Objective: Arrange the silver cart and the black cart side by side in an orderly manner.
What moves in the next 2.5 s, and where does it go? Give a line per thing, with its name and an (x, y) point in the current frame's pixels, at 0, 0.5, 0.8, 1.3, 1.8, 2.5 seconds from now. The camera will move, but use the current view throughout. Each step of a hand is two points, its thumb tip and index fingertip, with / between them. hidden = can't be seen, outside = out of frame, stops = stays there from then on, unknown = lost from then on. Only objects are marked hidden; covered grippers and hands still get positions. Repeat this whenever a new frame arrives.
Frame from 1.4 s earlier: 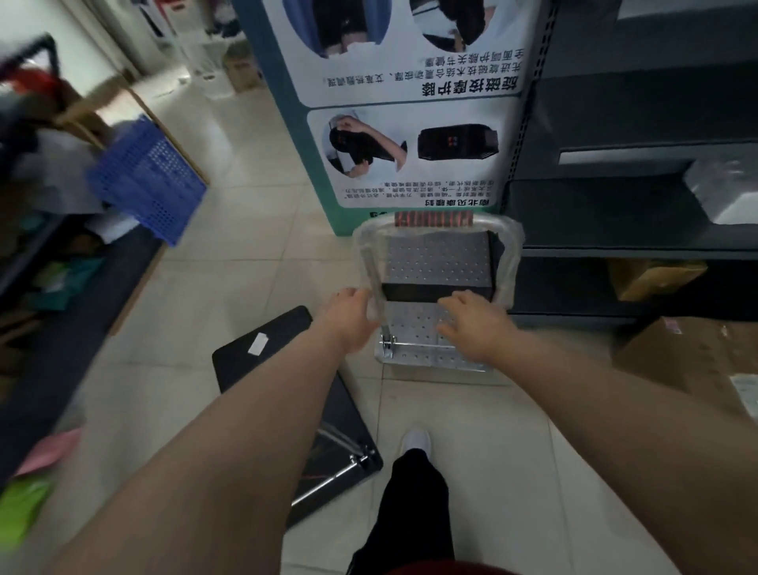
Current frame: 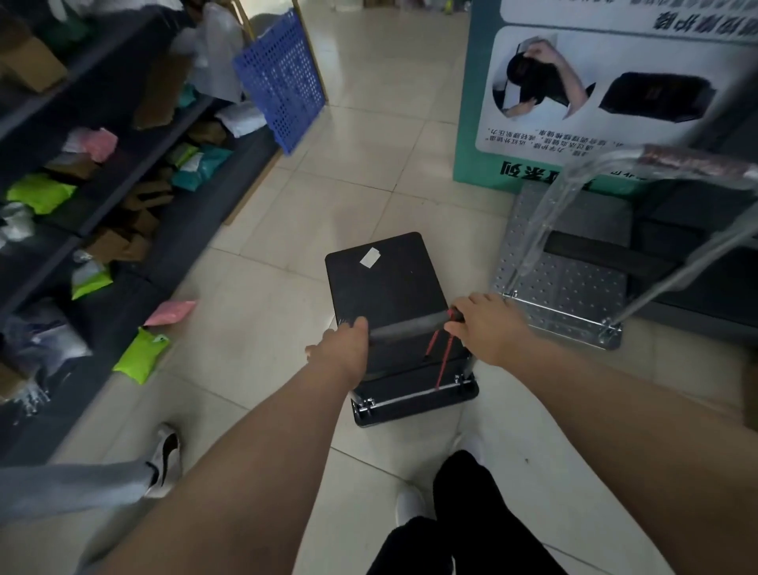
black platform cart: (397, 322) (430, 250) (443, 225) (440, 181) (446, 154) (446, 149)
left hand: (348, 355)/(356, 335) (364, 267)/(371, 257) (381, 237)/(390, 229) (379, 176)/(390, 173) (397, 144)/(409, 142) (402, 141)/(413, 136)
right hand: (447, 320)/(455, 311) (459, 255)/(463, 252) (476, 225)/(477, 221) (468, 185)/(469, 179) (481, 158)/(483, 152) (484, 155)/(502, 134)

